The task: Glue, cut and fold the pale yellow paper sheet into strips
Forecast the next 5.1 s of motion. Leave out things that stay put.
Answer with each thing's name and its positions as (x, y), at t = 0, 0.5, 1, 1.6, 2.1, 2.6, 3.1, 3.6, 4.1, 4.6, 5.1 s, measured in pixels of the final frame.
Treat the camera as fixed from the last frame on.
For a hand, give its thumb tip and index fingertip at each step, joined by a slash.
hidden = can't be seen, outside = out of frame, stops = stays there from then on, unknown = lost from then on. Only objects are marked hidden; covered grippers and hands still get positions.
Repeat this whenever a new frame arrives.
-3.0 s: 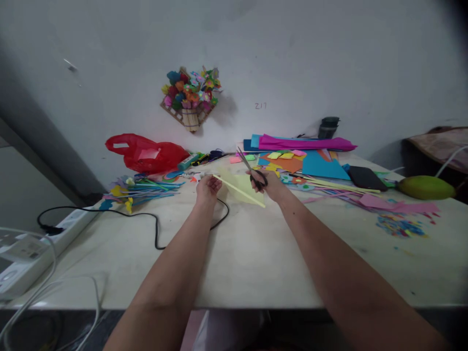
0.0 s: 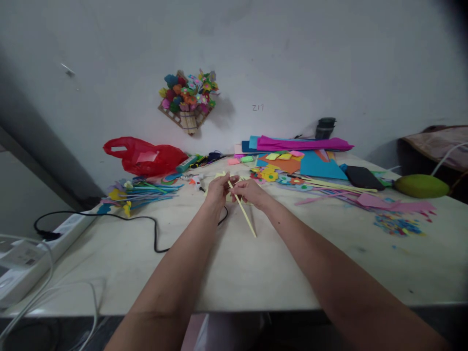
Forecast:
folded pale yellow paper strip: (241, 207) (242, 208) (244, 211) (243, 212) (237, 200) (225, 191) (227, 179) (245, 161) (299, 156) (316, 173) (331, 187)
left hand: (231, 172)/(231, 179) (225, 172)/(229, 177) (228, 171)/(234, 178) (233, 174)/(231, 181) (233, 175)/(232, 182) (220, 174)/(219, 177) (230, 176)/(230, 181) (235, 175)/(237, 178) (239, 179)/(240, 181) (238, 182)/(239, 183) (234, 182)/(233, 184)
right hand: (230, 190)/(233, 197) (230, 193)/(233, 199) (230, 189)/(233, 195) (229, 191)/(234, 197) (231, 189)/(236, 196) (228, 201)/(234, 205) (228, 194)/(235, 199) (238, 183)/(240, 188) (270, 174)/(269, 175) unknown

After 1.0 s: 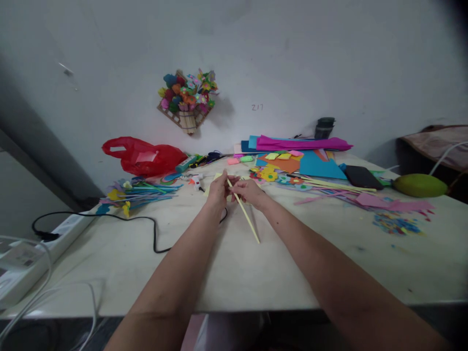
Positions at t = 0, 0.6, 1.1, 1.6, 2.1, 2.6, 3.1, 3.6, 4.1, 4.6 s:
folded pale yellow paper strip: (244, 211) (243, 212) (236, 199) (224, 191) (227, 179) (244, 161) (298, 156) (316, 172) (331, 186) (331, 186)
pale yellow paper sheet: (219, 176) (219, 176) (219, 176) (219, 176) (219, 176) (219, 176) (219, 176) (219, 176) (219, 176) (235, 188)
left hand: (228, 170)/(234, 177) (233, 173)/(231, 181) (232, 174)/(232, 181) (220, 173)/(218, 177) (230, 176)/(229, 181) (235, 175)/(237, 177) (239, 179)/(240, 180) (238, 182)/(239, 183) (234, 182)/(233, 184) (225, 185)/(226, 188)
right hand: (230, 189)/(233, 195) (229, 190)/(233, 197) (230, 189)/(235, 196) (228, 201)/(233, 205) (228, 194)/(234, 199) (237, 183)/(240, 187) (269, 173)/(269, 174) unknown

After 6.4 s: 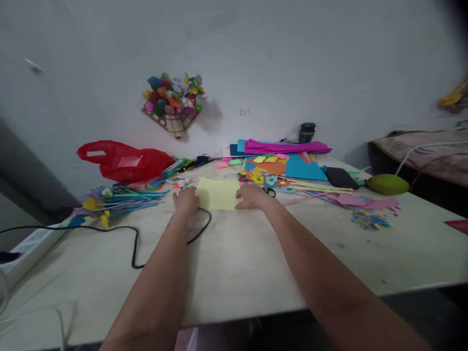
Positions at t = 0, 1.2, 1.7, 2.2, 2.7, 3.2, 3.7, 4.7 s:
pale yellow paper sheet: (218, 194) (226, 170) (235, 181) (231, 186) (233, 184) (229, 185) stops
left hand: (196, 198)/(196, 190) (207, 179)/(206, 184) (210, 208)/(208, 211) (184, 202)/(184, 202) (230, 196)/(228, 191) (232, 197)/(232, 200) (230, 202)/(229, 202) (229, 200)/(227, 201)
right hand: (238, 207)/(237, 199) (254, 174)/(252, 173) (256, 181)/(254, 179) (254, 184)/(254, 179) (254, 186)/(251, 181) (251, 186)/(248, 183) (253, 190)/(251, 192) (239, 200)/(238, 199)

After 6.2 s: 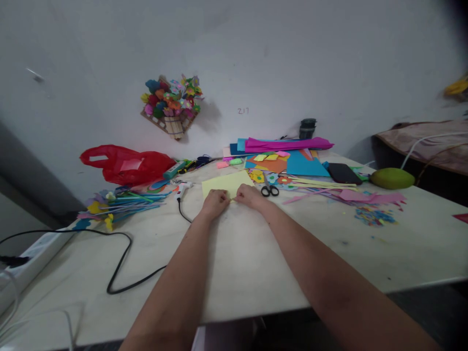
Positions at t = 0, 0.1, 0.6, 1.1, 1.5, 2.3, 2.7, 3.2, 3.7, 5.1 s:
left hand: (228, 201)/(227, 203) (228, 201)/(227, 203) (228, 200)/(227, 203) (228, 201)/(225, 201) (227, 200)/(222, 199) (227, 200)/(222, 199) (224, 200)/(220, 199) (230, 199)/(228, 194) (230, 200)/(227, 191) (232, 200)/(230, 190)

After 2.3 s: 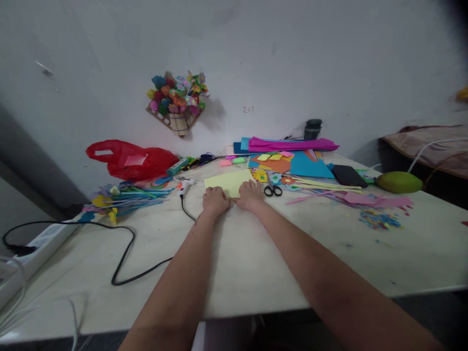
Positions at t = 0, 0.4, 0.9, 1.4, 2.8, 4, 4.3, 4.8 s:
pale yellow paper sheet: (230, 183) (230, 184) (230, 183) (229, 184) (225, 185) stops
left hand: (229, 198)/(224, 198) (226, 198)/(222, 197) (232, 198)/(231, 193) (233, 199)/(230, 189) (235, 198)/(233, 188) (235, 197)/(236, 188) (237, 197)/(236, 189) (240, 196)/(236, 189)
right hand: (233, 198)/(240, 191) (239, 198)/(242, 197) (238, 198)/(241, 198) (237, 198)/(240, 197) (242, 202)/(241, 199) (242, 198)/(243, 198) (242, 199)/(244, 198) (248, 198)/(251, 199)

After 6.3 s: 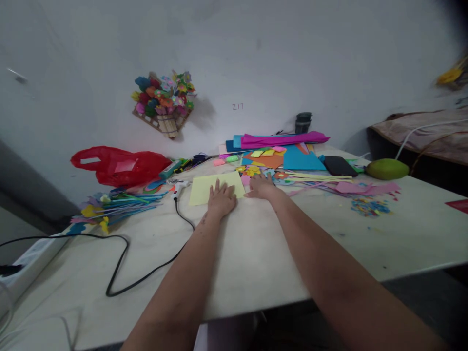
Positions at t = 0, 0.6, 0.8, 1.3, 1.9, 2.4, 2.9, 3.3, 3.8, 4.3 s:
left hand: (236, 195)/(233, 187) (238, 195)/(231, 185) (239, 195)/(229, 184) (231, 196)/(223, 185) (231, 195)/(223, 186) (231, 195)/(223, 186) (225, 196)/(218, 187) (224, 196)/(217, 188) unknown
right hand: (244, 195)/(252, 188) (244, 195)/(251, 187) (241, 192)/(247, 181) (242, 194)/(246, 177) (234, 195)/(238, 180) (235, 196)/(238, 180) (235, 197)/(237, 182) (247, 183)/(250, 185) (241, 191)/(250, 191) (243, 187)/(247, 187)

